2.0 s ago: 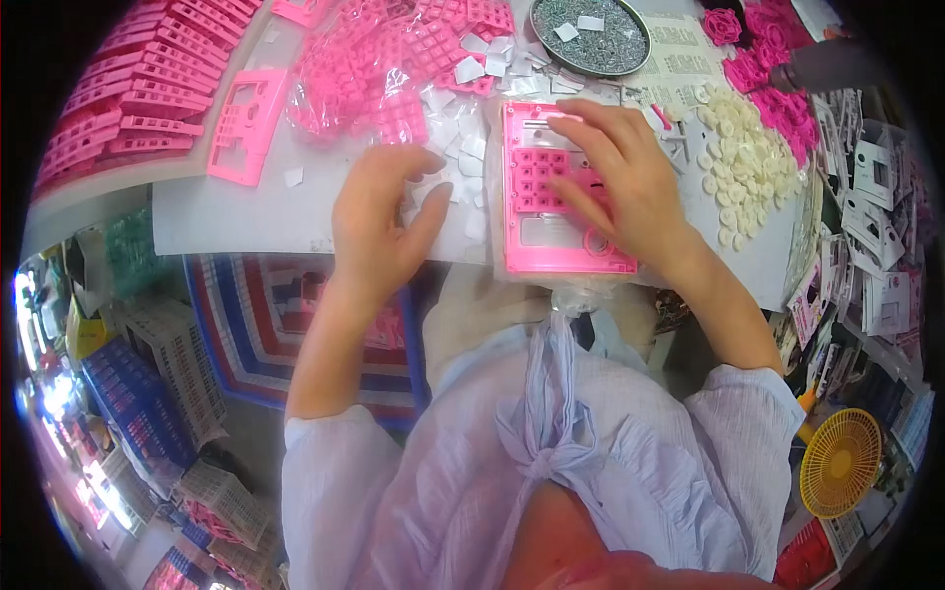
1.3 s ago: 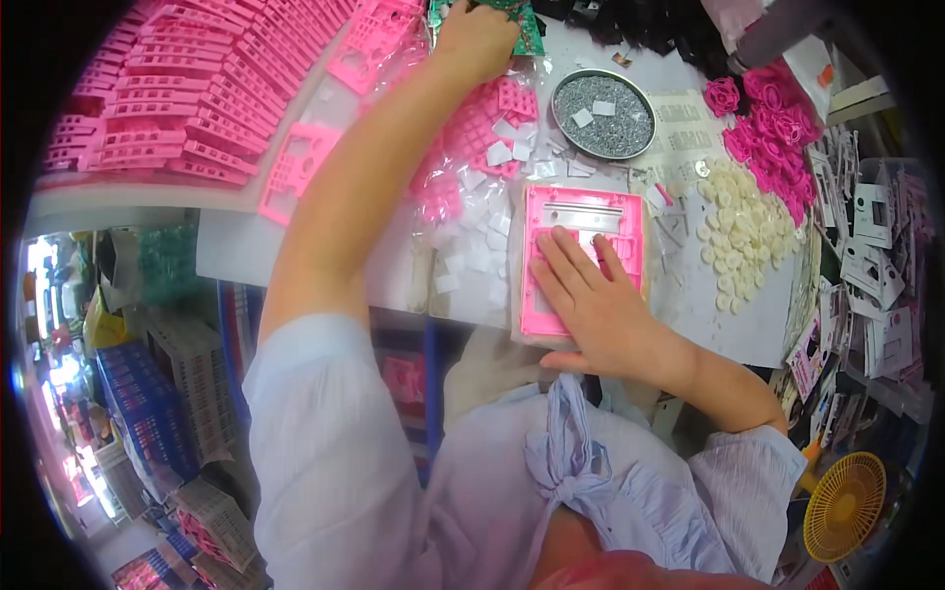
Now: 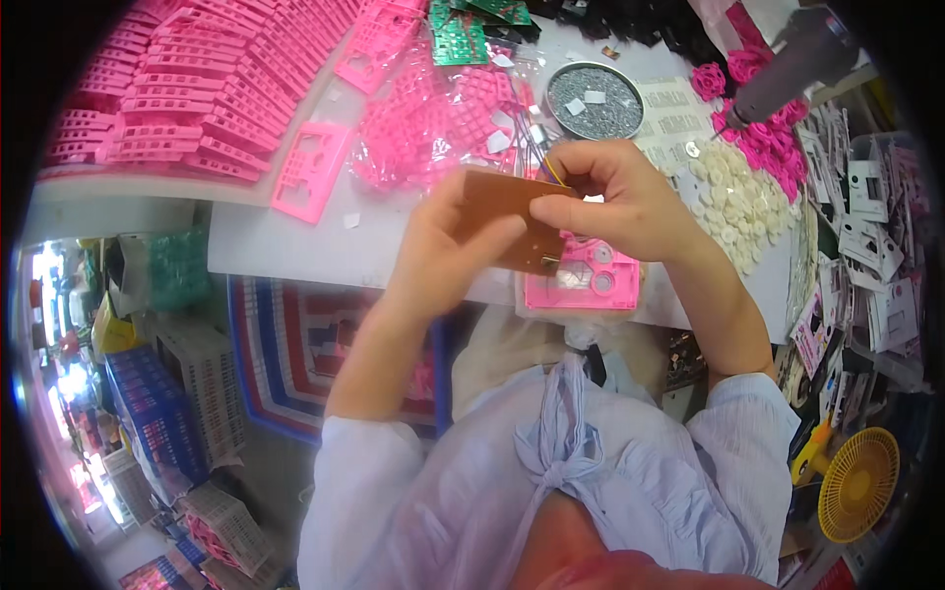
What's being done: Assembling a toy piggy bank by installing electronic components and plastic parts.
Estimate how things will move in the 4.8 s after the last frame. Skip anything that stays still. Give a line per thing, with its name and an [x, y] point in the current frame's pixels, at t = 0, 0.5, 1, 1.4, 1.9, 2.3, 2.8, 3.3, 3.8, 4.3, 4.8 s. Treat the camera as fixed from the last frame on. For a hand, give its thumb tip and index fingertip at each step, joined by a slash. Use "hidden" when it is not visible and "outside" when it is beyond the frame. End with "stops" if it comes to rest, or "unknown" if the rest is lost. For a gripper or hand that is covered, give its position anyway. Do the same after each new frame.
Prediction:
brown-backed circuit board with wires: [512, 221] [548, 238] [555, 272] [565, 287] [575, 283] [570, 280] [566, 181] [530, 195] [567, 242] [595, 352] [566, 230]
left hand: [512, 226]/[508, 179] [534, 318]/[562, 237] [540, 214]/[554, 217] [523, 213]/[532, 204] [556, 242]/[553, 232] [530, 193]/[529, 196] [524, 198]/[542, 169] [519, 197]/[550, 186] [550, 258]/[570, 236] [588, 368]/[608, 342] [524, 336]/[530, 278]
right hand: [538, 209]/[552, 215] [561, 196]/[565, 209] [573, 254]/[551, 204] [579, 275]/[552, 219] [580, 271]/[574, 250] [600, 297]/[599, 278] [618, 170]/[616, 151] [587, 213]/[575, 212] [639, 230]/[603, 234] [623, 340]/[597, 295] [566, 218]/[549, 198]

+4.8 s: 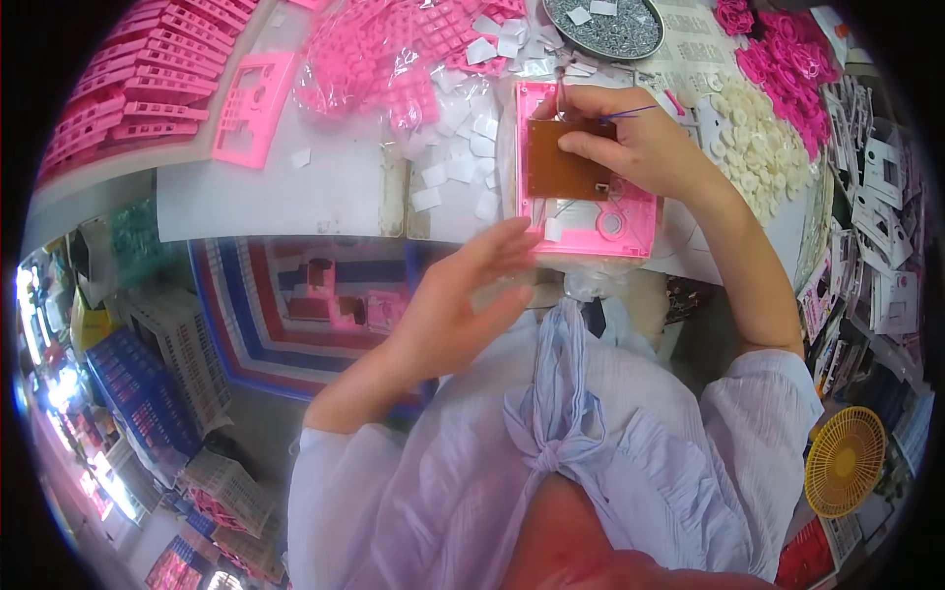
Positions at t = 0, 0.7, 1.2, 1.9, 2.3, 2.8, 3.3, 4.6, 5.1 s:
left hand: [517, 289]/[523, 217] [519, 210]/[526, 179] [536, 240]/[551, 189] [609, 20]/[599, 18] outside [561, 169]/[558, 160] [557, 190]/[560, 185] stops
right hand: [567, 144]/[546, 119] [560, 144]/[546, 111] [569, 222]/[560, 163] [557, 227]/[558, 166] [552, 227]/[555, 166] [617, 212]/[587, 176] unknown

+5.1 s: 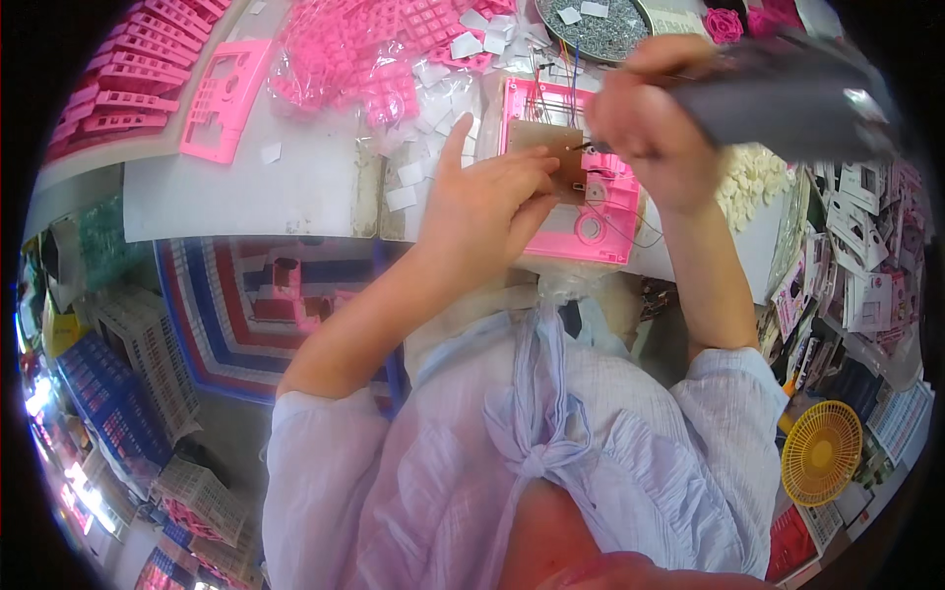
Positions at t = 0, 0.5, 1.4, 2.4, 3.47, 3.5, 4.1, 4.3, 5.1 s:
gray electric screwdriver: [768, 103] [792, 160] [728, 143] [714, 64] hidden hidden hidden hidden hidden
left hand: [543, 196]/[543, 187] [565, 164]/[558, 148] [599, 64]/[582, 55] [496, 276]/[479, 267] [515, 195]/[514, 181] [514, 195]/[514, 178] [521, 205]/[521, 193] [522, 208]/[522, 197] [514, 203]/[518, 196]
right hand: [652, 105]/[638, 70] [690, 164]/[669, 116] [576, 194]/[575, 161] [548, 84]/[542, 58] [543, 194]/[517, 132] [541, 195]/[517, 134] [547, 196]/[544, 178] stops

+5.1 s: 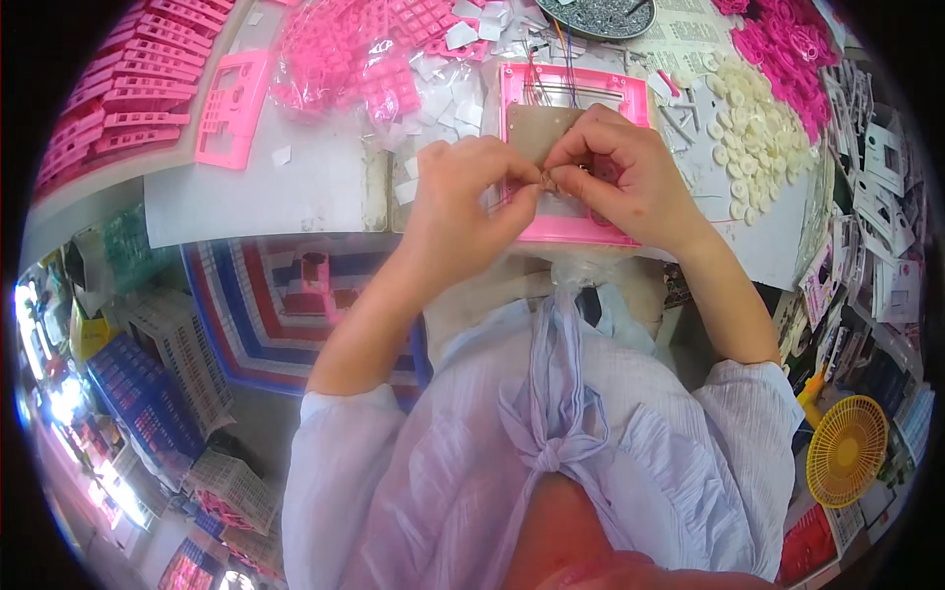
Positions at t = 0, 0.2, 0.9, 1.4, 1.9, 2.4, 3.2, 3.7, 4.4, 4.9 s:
left hand: [521, 190]/[524, 183] [524, 193]/[525, 186] [526, 192]/[527, 186] [522, 195]/[523, 187] [525, 192]/[524, 187] [524, 193]/[524, 188] [530, 196]/[530, 182] [532, 174]/[534, 165] [536, 190]/[537, 172] [469, 201]/[456, 207]

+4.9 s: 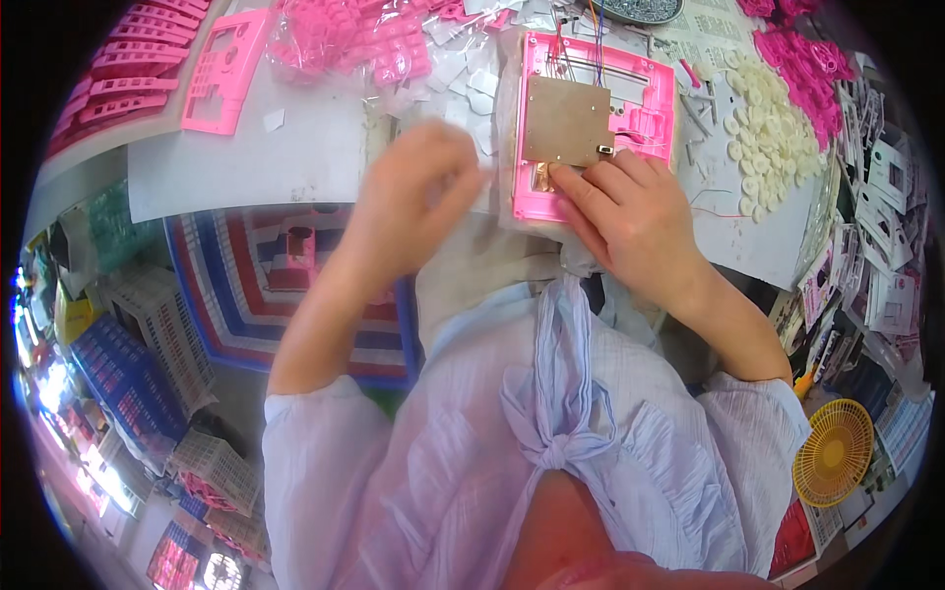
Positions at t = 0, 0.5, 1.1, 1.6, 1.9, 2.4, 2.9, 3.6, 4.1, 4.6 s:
left hand: [478, 174]/[464, 180] [567, 138]/[563, 132] [575, 171]/[583, 142] [530, 202]/[549, 174] [539, 215]/[564, 187] [569, 239]/[612, 223] [571, 255]/[623, 228] [565, 40]/[532, 19] [586, 67]/[586, 45] [573, 51]/[569, 35]
right hand: [567, 207]/[556, 175] [578, 224]/[565, 197] [633, 180]/[633, 148] [647, 232]/[650, 216] [635, 252]/[645, 240] [627, 243]/[638, 236] [644, 245]/[645, 234] [580, 106]/[588, 95] [621, 68]/[622, 36] [630, 97]/[638, 86]

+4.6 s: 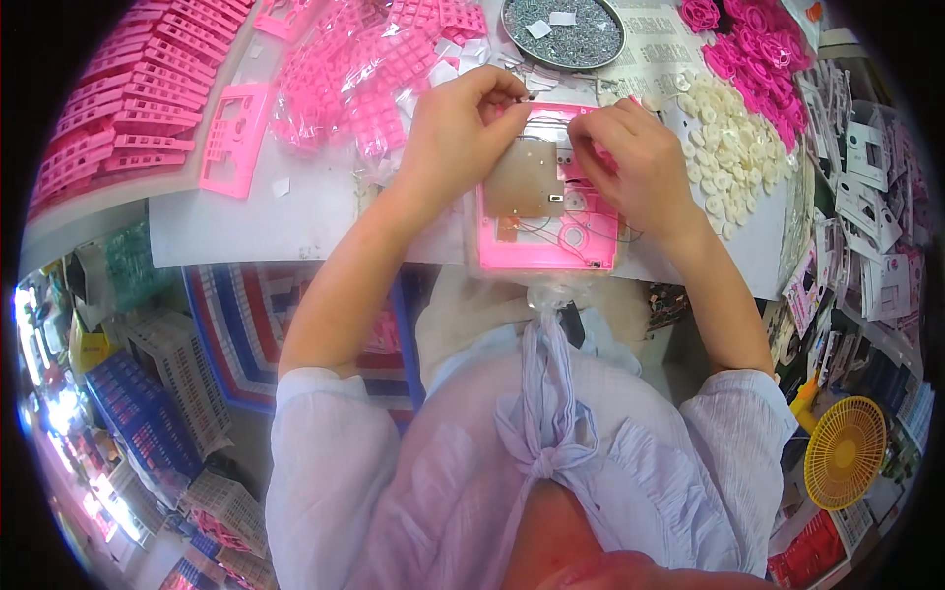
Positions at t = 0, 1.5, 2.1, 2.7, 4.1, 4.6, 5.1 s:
left hand: [523, 110]/[519, 94] [549, 151]/[552, 149] [549, 133]/[539, 121] [551, 134]/[551, 129] [525, 110]/[516, 101] [519, 139]/[526, 133] [522, 147]/[520, 139]
right hand: [578, 144]/[581, 132] [569, 203]/[574, 196] [602, 153]/[603, 150] [582, 168]/[580, 156] [545, 107]/[551, 101] [596, 75]/[584, 67] outside

